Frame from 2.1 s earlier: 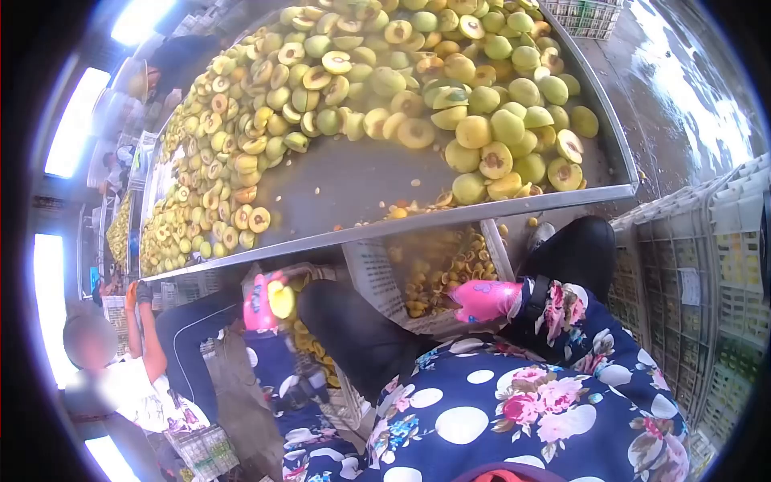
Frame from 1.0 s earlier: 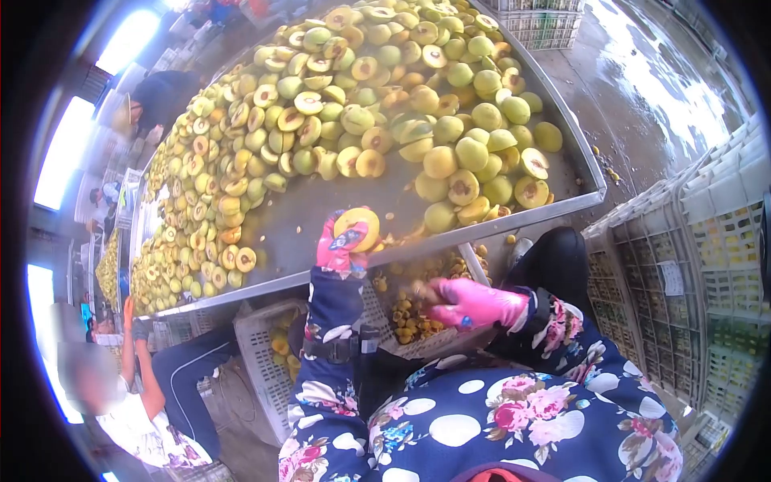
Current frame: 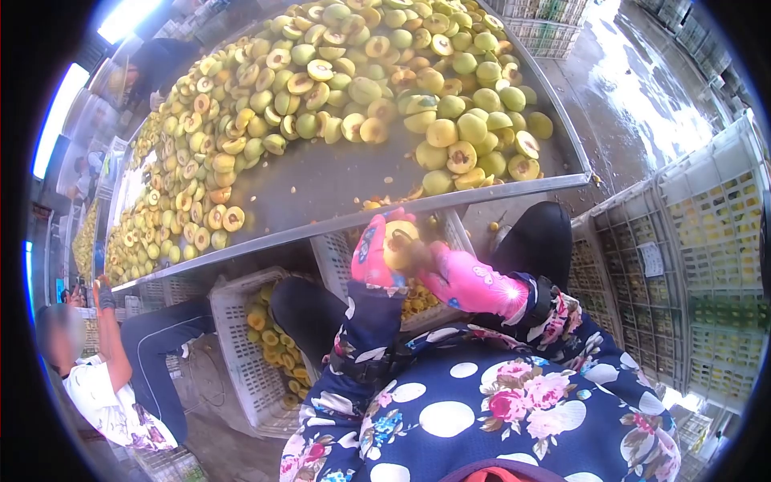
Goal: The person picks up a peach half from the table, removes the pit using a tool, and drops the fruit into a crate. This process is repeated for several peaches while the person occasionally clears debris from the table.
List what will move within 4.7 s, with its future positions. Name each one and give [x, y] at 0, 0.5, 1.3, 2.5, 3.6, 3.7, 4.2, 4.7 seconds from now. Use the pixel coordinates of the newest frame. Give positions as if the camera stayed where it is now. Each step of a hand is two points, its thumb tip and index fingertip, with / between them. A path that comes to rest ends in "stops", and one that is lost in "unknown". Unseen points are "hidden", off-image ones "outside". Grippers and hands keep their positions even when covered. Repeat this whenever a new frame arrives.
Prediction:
pitting knife: [417, 251] [426, 269] [421, 281] [404, 243] [432, 248] [436, 233] [422, 218] [432, 257]
yellow peach half: [400, 243] [415, 259] [417, 271] [392, 266] hidden hidden hidden hidden
yellow peach half: [353, 127] [353, 127] [353, 127] [353, 127] [361, 140] [361, 147] [419, 249] [403, 245]
left hand: [375, 223]/[397, 213] [402, 234]/[412, 234] [407, 244]/[416, 248] [364, 243]/[391, 241] [364, 136]/[353, 127] [362, 143]/[354, 135] [395, 214]/[426, 217] [373, 221]/[405, 213]
right hand: [424, 278]/[434, 264] [438, 295]/[444, 284] [430, 305]/[443, 312] [403, 257]/[401, 237] [433, 268]/[434, 264] [434, 254]/[429, 249] [432, 242]/[429, 220] [438, 286]/[446, 274]

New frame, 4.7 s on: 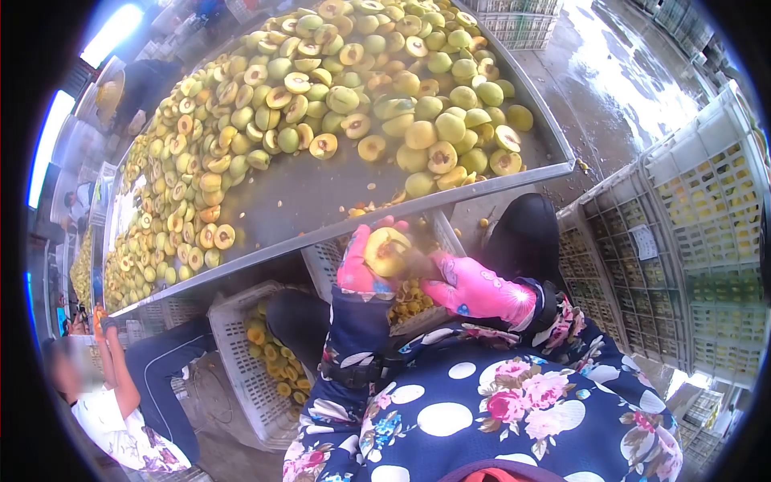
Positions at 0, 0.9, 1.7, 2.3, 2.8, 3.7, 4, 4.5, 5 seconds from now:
pitting knife: [417, 260] [419, 276] [432, 296] [435, 276] [417, 247] [419, 271] [418, 274] [425, 289] [424, 276]
yellow peach half: [388, 251] [409, 270] hidden hidden hidden hidden hidden hidden hidden
yellow peach half: [372, 147] [372, 147] [372, 147] [382, 145] [381, 214] [406, 262] [408, 260] hidden hidden
left hand: [357, 230]/[388, 219] [396, 243]/[406, 241] [260, 289]/[253, 290] [380, 146]/[364, 141] [372, 218]/[381, 196] [391, 231]/[411, 234] [384, 233]/[406, 231] [255, 282]/[243, 285] [330, 144]/[322, 141]
right hand: [425, 289]/[433, 276] [428, 301]/[424, 286] [438, 314]/[442, 302] [441, 291]/[449, 289] [417, 266]/[422, 262] [428, 299]/[428, 278] [421, 297]/[417, 304] [431, 310]/[439, 307] [428, 291]/[438, 293]

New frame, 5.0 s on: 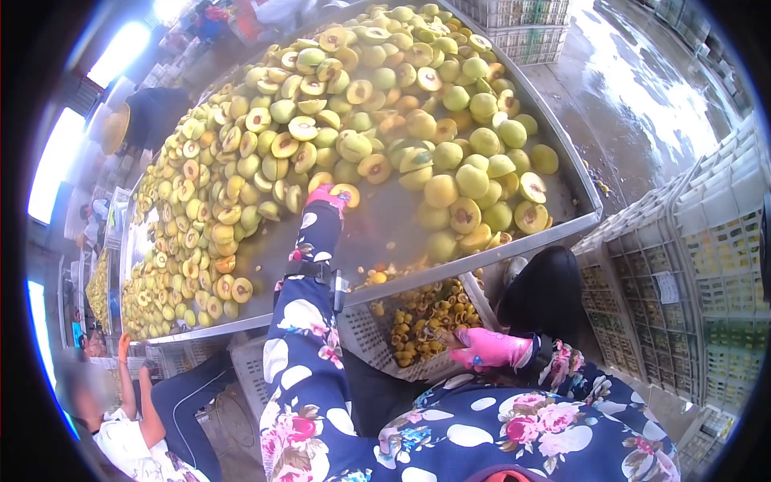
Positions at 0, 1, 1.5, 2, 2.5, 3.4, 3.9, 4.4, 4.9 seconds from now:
pitting knife: [447, 337] [448, 333] [439, 337] [437, 325] [433, 334] [442, 344] [438, 347] [441, 335] [435, 336]
yellow peach half: [345, 196] [410, 323] [413, 328] [427, 335] [424, 334] [396, 328] hidden hidden hidden
yellow peach half: hidden [294, 210] [294, 210] [294, 210] [294, 210] [294, 210] [294, 210] [297, 209] [362, 297]
left hand: [344, 194]/[336, 190] [387, 319]/[404, 288] [389, 312]/[403, 292] [411, 315]/[411, 300] [411, 311]/[414, 302] [375, 302]/[391, 294] [232, 280]/[241, 285] [303, 207]/[300, 207] [336, 286]/[360, 274]
right hand: [451, 354]/[461, 353] [445, 357]/[448, 350] [442, 363]/[449, 350] [444, 354]/[436, 333] [436, 351]/[422, 325] [456, 367]/[465, 372] [448, 364]/[455, 363] [445, 352]/[454, 351] [437, 360]/[443, 356]

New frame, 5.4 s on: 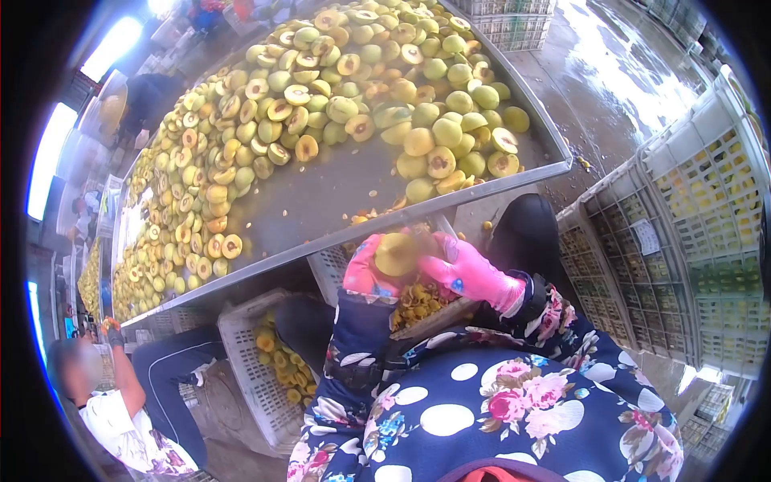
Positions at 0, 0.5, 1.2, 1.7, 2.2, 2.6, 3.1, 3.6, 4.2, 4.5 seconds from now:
pitting knife: [428, 245] [423, 272] [425, 280] [410, 274] [428, 278] [426, 270] [415, 254] [408, 255] [411, 262] [415, 270]
yellow peach half: [396, 254] [403, 260] [413, 267] [409, 263] hidden hidden hidden hidden hidden hidden
yellow peach half: [306, 148] [306, 148] [306, 148] [306, 148] [306, 148] [308, 151] [321, 185] [376, 242] [390, 247] [402, 252]
left hand: [372, 241]/[388, 229] [375, 240]/[399, 227] [398, 242]/[402, 239] [382, 240]/[399, 236] [263, 272]/[260, 274] [300, 149]/[289, 143] [319, 180]/[322, 172] [346, 222]/[372, 213] [366, 231]/[387, 219] [384, 235]/[403, 228]
right hand: [423, 262]/[421, 253] [428, 297]/[434, 284] [420, 299]/[420, 288] [428, 296]/[429, 313] [435, 296]/[448, 305] [429, 284]/[442, 290] [417, 271]/[424, 276] [406, 277]/[411, 278] [411, 285]/[418, 286] [417, 287]/[424, 287]

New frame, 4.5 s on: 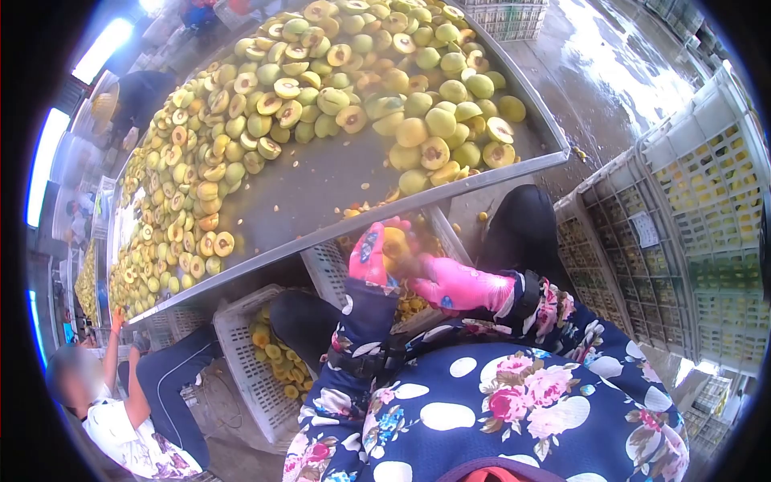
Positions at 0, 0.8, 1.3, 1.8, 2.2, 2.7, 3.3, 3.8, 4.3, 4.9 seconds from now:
pitting knife: [410, 265] [418, 294] [423, 268] [418, 258] [406, 245] [403, 262] [407, 266] [404, 269] [401, 265] [415, 290]
yellow peach half: [351, 118] [351, 118] [351, 118] [338, 160] [371, 228] [383, 249] [397, 257] [393, 256] [394, 247] hidden
left hand: [376, 230]/[396, 222] [259, 274]/[254, 266] [342, 111]/[344, 93] [341, 154]/[336, 146] [369, 221]/[370, 208] [360, 230]/[377, 220] [381, 235]/[382, 230] [378, 234]/[381, 229] [370, 230]/[385, 223] [305, 201]/[299, 186]
right hand: [411, 283]/[418, 282] [421, 306]/[431, 307] [424, 284]/[437, 288] [422, 275]/[429, 281] [408, 265]/[411, 269] [408, 287]/[413, 278] [420, 287]/[399, 269] [407, 290]/[409, 294] [416, 287]/[419, 305] [425, 304]/[436, 302]

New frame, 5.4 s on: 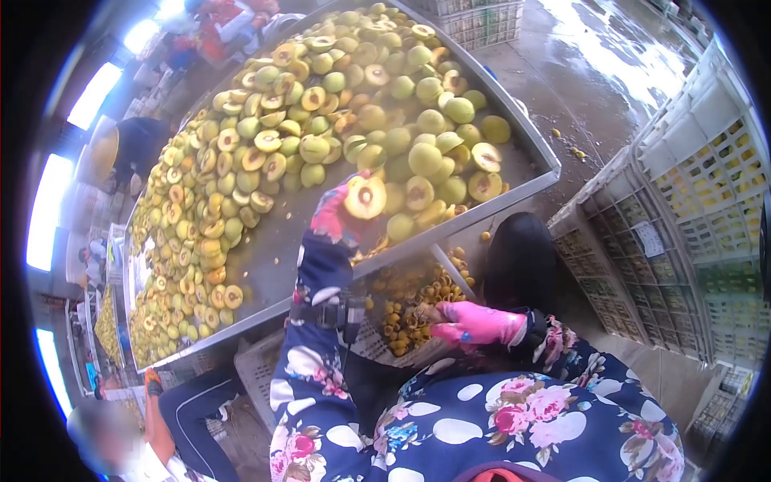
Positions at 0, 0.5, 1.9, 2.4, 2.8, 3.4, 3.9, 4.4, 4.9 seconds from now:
pitting knife: [428, 315] [391, 320] [402, 308] [394, 318] [400, 329] [414, 322] [414, 308] [393, 313] [404, 298]
yellow peach half: [365, 196] [364, 306] [389, 305] [389, 305] [324, 324] hidden hidden hidden hidden
yellow peach half: [369, 173] [369, 173] [369, 173] [369, 173] [369, 173] [369, 173] [337, 212] [361, 296] [378, 304]
left hand: [344, 188]/[366, 174] [330, 286]/[359, 273] [376, 287]/[371, 287] [375, 286]/[375, 282] [307, 312]/[311, 303] [349, 178]/[338, 180] [325, 206]/[333, 193] [328, 282]/[348, 262] [351, 297]/[359, 278]
right hand: [433, 328]/[441, 330] [401, 345]/[409, 328] [413, 329]/[414, 317] [396, 336]/[409, 340] [413, 353]/[421, 354] [424, 338]/[434, 334] [421, 327]/[429, 323] [401, 339]/[410, 320] [407, 312]/[397, 303]

